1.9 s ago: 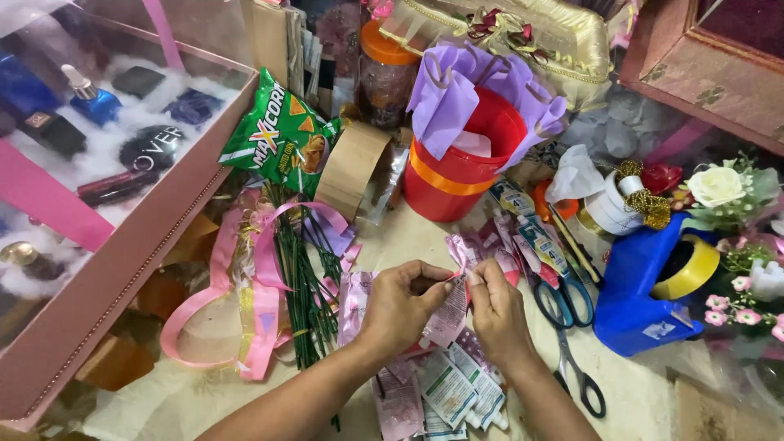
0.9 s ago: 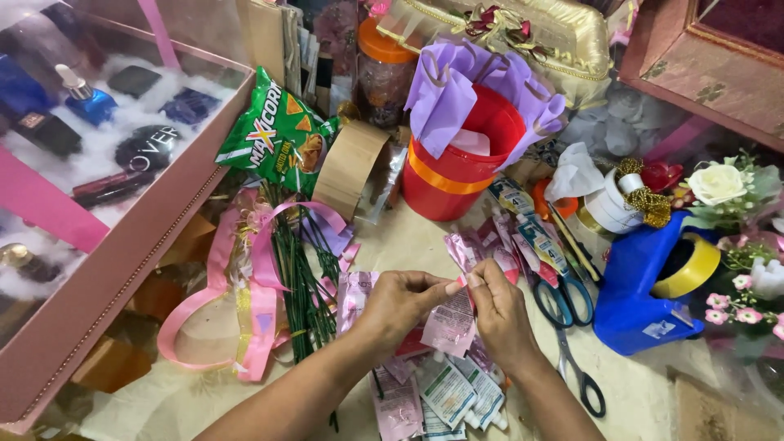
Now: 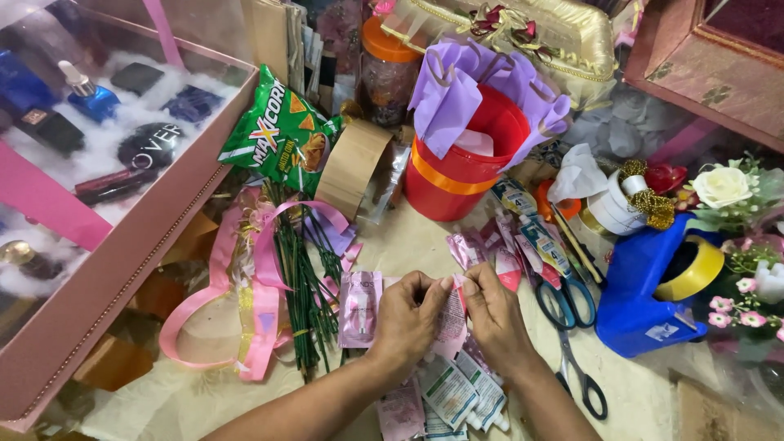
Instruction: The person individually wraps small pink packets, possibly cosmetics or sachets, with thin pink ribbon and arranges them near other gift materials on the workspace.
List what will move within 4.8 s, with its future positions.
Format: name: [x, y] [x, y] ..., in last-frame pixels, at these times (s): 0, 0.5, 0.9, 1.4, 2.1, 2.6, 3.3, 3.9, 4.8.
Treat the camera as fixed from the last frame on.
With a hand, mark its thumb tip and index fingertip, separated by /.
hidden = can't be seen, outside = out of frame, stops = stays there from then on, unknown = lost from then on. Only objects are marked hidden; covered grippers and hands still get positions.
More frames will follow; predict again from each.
pink Pond's sachet: [450, 321] [460, 317] [462, 316] [468, 316] [455, 333] [457, 317] [451, 320] [469, 340] [492, 324]
left hand: [450, 279]/[444, 300] [460, 282]/[458, 299] [459, 298]/[456, 302] [458, 307]/[456, 310] [455, 290]/[448, 305] [449, 274]/[446, 283] [457, 287]/[451, 293] [471, 309]/[462, 320] [500, 297]/[490, 307]
right hand: [467, 282]/[463, 295] [475, 276]/[474, 291] [477, 275]/[474, 289] [480, 273]/[476, 285] [460, 289]/[462, 306] [465, 290]/[448, 290] [462, 300]/[455, 306] [689, 296]/[664, 306] [674, 331]/[668, 346]

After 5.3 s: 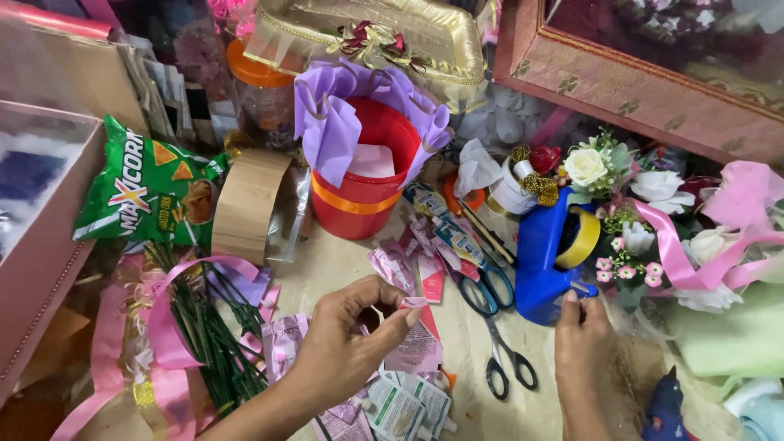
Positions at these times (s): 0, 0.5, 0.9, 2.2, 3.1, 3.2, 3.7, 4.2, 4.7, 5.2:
pink Pond's sachet: [415, 342] [413, 340] [408, 340] [401, 313] [396, 307] [395, 305] [412, 318] [402, 304] [392, 314] [389, 312]
piece of clear tape: hidden hidden [574, 293] [456, 342] [437, 333] [435, 332] [427, 323] [411, 294] [399, 293] [397, 286]
left hand: [418, 311]/[410, 323] [413, 301]/[408, 310] [411, 301]/[405, 309] [429, 358]/[425, 353] [412, 340]/[409, 345] [407, 340]/[405, 345] [410, 316]/[407, 320] [400, 295]/[396, 299] [393, 294]/[401, 291] [386, 289]/[392, 280]
right hand: [574, 295]/[566, 314] [573, 296]/[568, 315] [577, 297]/[576, 310] [474, 338]/[503, 370] [438, 330]/[472, 362] [436, 331]/[470, 356] [432, 331]/[440, 350] [413, 310]/[409, 325] [402, 303]/[390, 302] [400, 305]/[416, 335]

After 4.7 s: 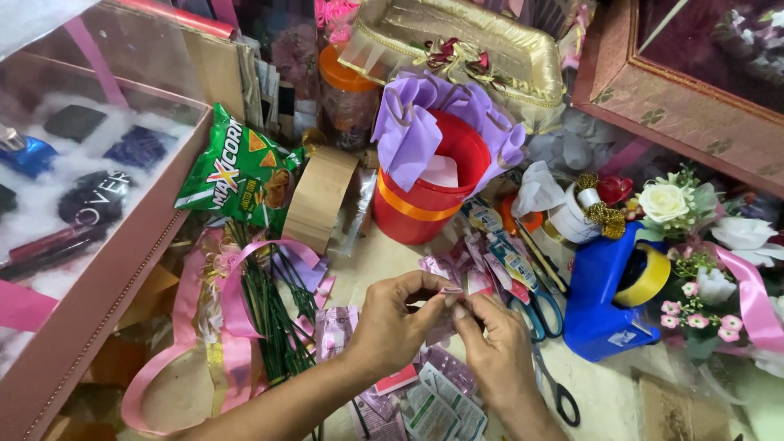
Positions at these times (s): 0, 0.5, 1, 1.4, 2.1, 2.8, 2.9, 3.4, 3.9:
pink Pond's sachet: [446, 316] [445, 314] [449, 321] [451, 321] [447, 318] [446, 313] [447, 315] [444, 325] [448, 336]
piece of clear tape: [454, 298] [454, 290] [465, 295] [470, 288] [468, 285] [466, 282] [467, 282] hidden hidden
left hand: [451, 297]/[459, 296] [445, 291]/[453, 283] [446, 302]/[463, 286] [443, 297]/[470, 275] [449, 298]/[467, 282] [442, 293]/[459, 278] [440, 291]/[460, 274] [446, 291]/[464, 273] [458, 297]/[468, 264]
right hand: [457, 308]/[443, 305] [456, 309]/[467, 341] [457, 305]/[438, 305] [463, 302]/[470, 327] [452, 310]/[448, 316] [450, 302]/[470, 317] [451, 305]/[463, 317] [448, 310]/[438, 311] [466, 312]/[457, 333]

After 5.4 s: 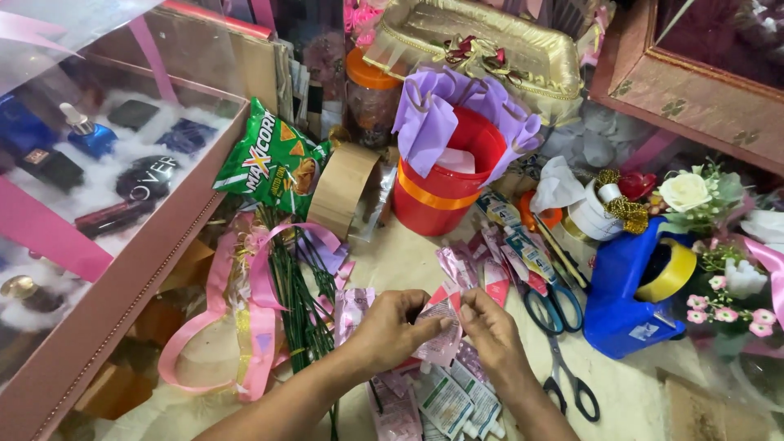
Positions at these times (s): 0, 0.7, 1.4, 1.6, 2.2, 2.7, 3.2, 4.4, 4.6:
pink Pond's sachet: [440, 328] [441, 345] [442, 345] [442, 345] [454, 313] [452, 296] [443, 288] [489, 243] [489, 243]
left hand: [454, 320]/[444, 328] [452, 339]/[423, 346] [461, 325]/[440, 344] [452, 322]/[429, 347] [436, 287]/[449, 328] [441, 306]/[424, 322] [437, 300]/[441, 290] [396, 321]/[408, 268] [400, 323]/[412, 273]
right hand: [462, 308]/[458, 320] [462, 315]/[466, 341] [467, 310]/[465, 329] [467, 312]/[468, 331] [457, 327]/[466, 323] [463, 306]/[459, 312] [447, 308]/[438, 299] [455, 307]/[459, 293] [419, 331]/[424, 305]

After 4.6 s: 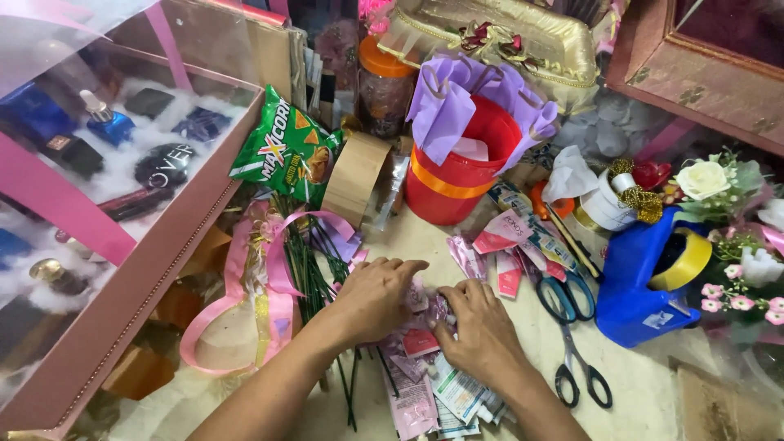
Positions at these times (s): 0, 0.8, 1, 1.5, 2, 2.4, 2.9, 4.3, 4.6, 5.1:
metallic lilac-pink sachet: [436, 309] [476, 292] [473, 291] [460, 278] [462, 272] [457, 272] [466, 300] [463, 315] [449, 327] [450, 326]
left hand: [414, 312]/[426, 263] [457, 287]/[470, 287] [460, 297]/[456, 299] [446, 271]/[448, 278] [450, 277]/[453, 268] [451, 280]/[451, 273] [455, 307]/[465, 286] [464, 294]/[439, 319] [448, 290]/[435, 315] [454, 286]/[443, 314]
right hand: [433, 320]/[437, 295] [500, 302]/[504, 285] [533, 288]/[505, 278] [508, 295]/[497, 312] [490, 308]/[484, 316] [491, 315]/[477, 310] [502, 298]/[475, 294] [484, 303]/[471, 308] [470, 312]/[460, 324] [468, 307]/[448, 309]

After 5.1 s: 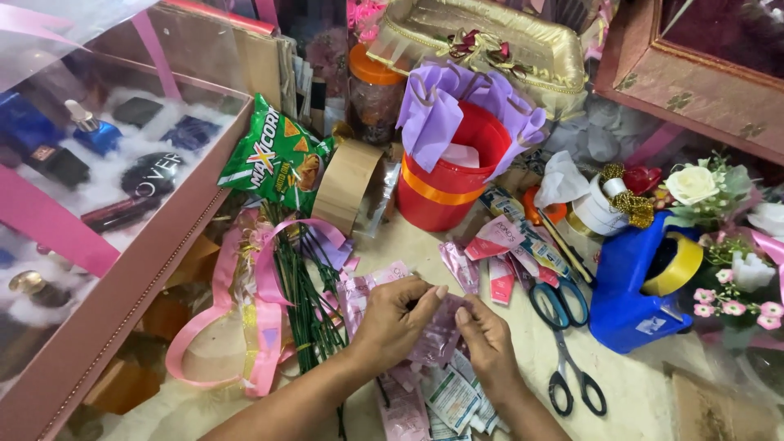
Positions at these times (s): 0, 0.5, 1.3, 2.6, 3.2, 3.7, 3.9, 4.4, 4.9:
metallic lilac-pink sachet: [439, 330] [441, 307] [446, 324] [447, 327] [447, 311] [449, 315] [450, 317] [449, 319] [444, 314]
left hand: [442, 289]/[431, 318] [448, 264]/[440, 289] [457, 289]/[455, 298] [451, 295]/[452, 302] [451, 288]/[448, 287] [444, 283]/[449, 292] [444, 280]/[447, 292] [437, 280]/[440, 294] [432, 281]/[440, 295]
right hand: [457, 310]/[437, 312] [460, 296]/[450, 304] [464, 298]/[470, 316] [463, 303]/[466, 321] [458, 303]/[449, 279] [462, 307]/[457, 277] [465, 309]/[459, 280] [462, 303]/[459, 275] [464, 301]/[448, 284]

